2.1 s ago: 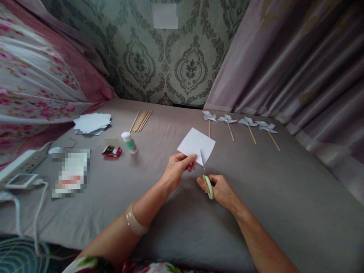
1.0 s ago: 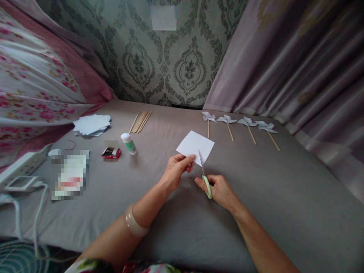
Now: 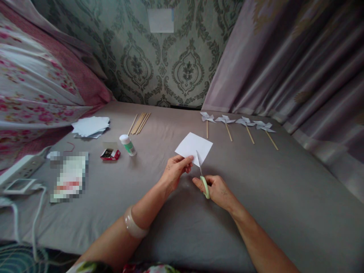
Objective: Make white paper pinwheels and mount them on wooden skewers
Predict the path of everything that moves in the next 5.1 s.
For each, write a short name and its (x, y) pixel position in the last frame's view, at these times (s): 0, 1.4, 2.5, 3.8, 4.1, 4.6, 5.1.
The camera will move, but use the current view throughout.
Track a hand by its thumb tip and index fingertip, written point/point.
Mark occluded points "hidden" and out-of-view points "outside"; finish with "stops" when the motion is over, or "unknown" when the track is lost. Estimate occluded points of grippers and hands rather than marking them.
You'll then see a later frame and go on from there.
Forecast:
white paper square: (194, 149) (203, 166) (188, 141) (196, 131) stops
green-handled scissors: (202, 177) (232, 161) (219, 163) (205, 160) stops
left hand: (195, 157)/(191, 164) (195, 170)/(197, 170) (189, 154)/(187, 155) (197, 141)/(195, 141) stops
right hand: (192, 180)/(206, 192) (219, 166)/(220, 167) (203, 165)/(205, 167) (199, 160)/(203, 174) (199, 161)/(202, 174) stops

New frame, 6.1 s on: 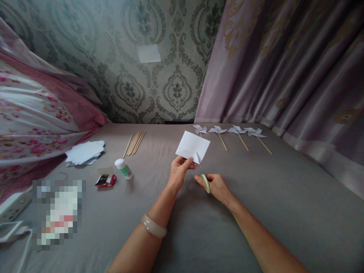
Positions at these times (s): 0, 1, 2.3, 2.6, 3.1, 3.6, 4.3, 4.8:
white paper square: (193, 147) (194, 147) (193, 148) (194, 148) (193, 152) (203, 163) (209, 156) (207, 156)
green-handled scissors: (203, 174) (203, 174) (203, 174) (203, 174) (228, 160) (225, 162) (231, 163) (227, 165)
left hand: (194, 158)/(193, 158) (195, 159)/(194, 158) (194, 159)/(192, 160) (194, 159)/(192, 160) (187, 157)/(184, 162) (197, 164)/(196, 165) (202, 163)/(199, 163) (211, 170)/(208, 170)
right hand: (195, 177)/(203, 187) (195, 176)/(202, 186) (194, 176)/(202, 186) (195, 176)/(201, 187) (218, 162)/(218, 168) (213, 168)/(219, 171) (217, 162)/(220, 169) (214, 163)/(218, 172)

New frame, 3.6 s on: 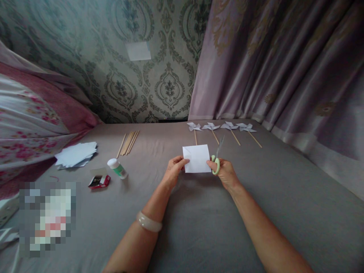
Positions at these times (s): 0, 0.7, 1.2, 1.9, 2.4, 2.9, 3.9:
white paper square: (196, 159) (201, 151) (199, 151) (181, 143) stops
green-handled scissors: (217, 157) (222, 157) (219, 159) (199, 173) stops
left hand: (190, 160)/(189, 161) (195, 159)/(192, 159) (204, 165)/(201, 165) (188, 155)/(185, 156) stops
right hand: (205, 162)/(212, 166) (209, 157)/(213, 163) (206, 158)/(210, 166) (191, 173)/(197, 187) (192, 174)/(198, 187) (192, 174)/(198, 185) (191, 175)/(201, 184)

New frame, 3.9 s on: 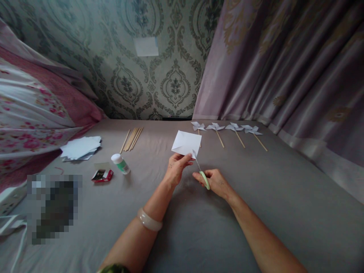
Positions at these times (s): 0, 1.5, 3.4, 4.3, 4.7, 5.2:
white paper square: (187, 144) (189, 146) (202, 157) (203, 153) (192, 147) (186, 143)
green-handled scissors: (201, 171) (202, 171) (227, 157) (226, 160) (216, 162) (200, 174)
left hand: (194, 155)/(191, 153) (196, 157)/(193, 155) (192, 153)/(194, 157) (205, 164)/(202, 163) (196, 158)/(192, 156) (190, 154)/(187, 151)
right hand: (193, 174)/(203, 185) (196, 173)/(205, 183) (215, 159)/(219, 164) (213, 158)/(216, 165) (208, 159)/(208, 171) (193, 175)/(202, 185)

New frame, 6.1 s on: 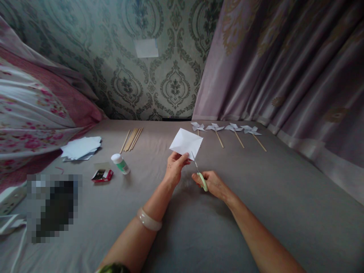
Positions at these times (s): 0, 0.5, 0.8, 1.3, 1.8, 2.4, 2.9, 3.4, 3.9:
white paper square: (186, 143) (186, 143) (186, 143) (186, 143) (186, 143) (190, 144) (190, 145) (187, 147) (201, 165)
green-handled scissors: (199, 172) (199, 172) (199, 172) (200, 171) (200, 171) (202, 171) (202, 171) (203, 178) (248, 183)
left hand: (191, 154)/(187, 152) (190, 154)/(187, 152) (191, 154)/(187, 151) (190, 153)/(187, 151) (190, 153)/(188, 151) (194, 155)/(191, 152) (194, 156)/(191, 153) (191, 157)/(188, 155) (199, 170)/(194, 173)
right hand: (190, 176)/(201, 185) (190, 176)/(202, 186) (191, 176)/(202, 185) (191, 176)/(203, 185) (192, 175)/(204, 185) (192, 174)/(204, 183) (193, 173)/(204, 184) (193, 181)/(205, 189) (236, 186)/(247, 187)

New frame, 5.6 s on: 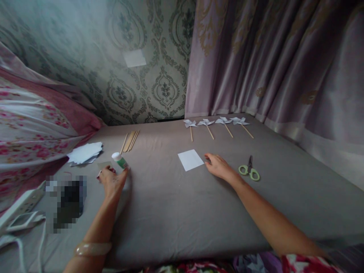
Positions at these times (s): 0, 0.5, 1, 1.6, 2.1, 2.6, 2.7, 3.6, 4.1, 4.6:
green and white glue stick: (121, 162) (120, 161) (132, 153) (181, 153) (196, 144) (187, 149) stops
right hand: (207, 162)/(204, 156) (197, 167)/(197, 163) (196, 155)/(194, 156) (190, 155)/(190, 158) (199, 140)/(199, 138) (187, 148)/(187, 143) (187, 149)/(186, 144) (185, 152)/(184, 147) (184, 152)/(184, 147) (183, 151)/(187, 147)

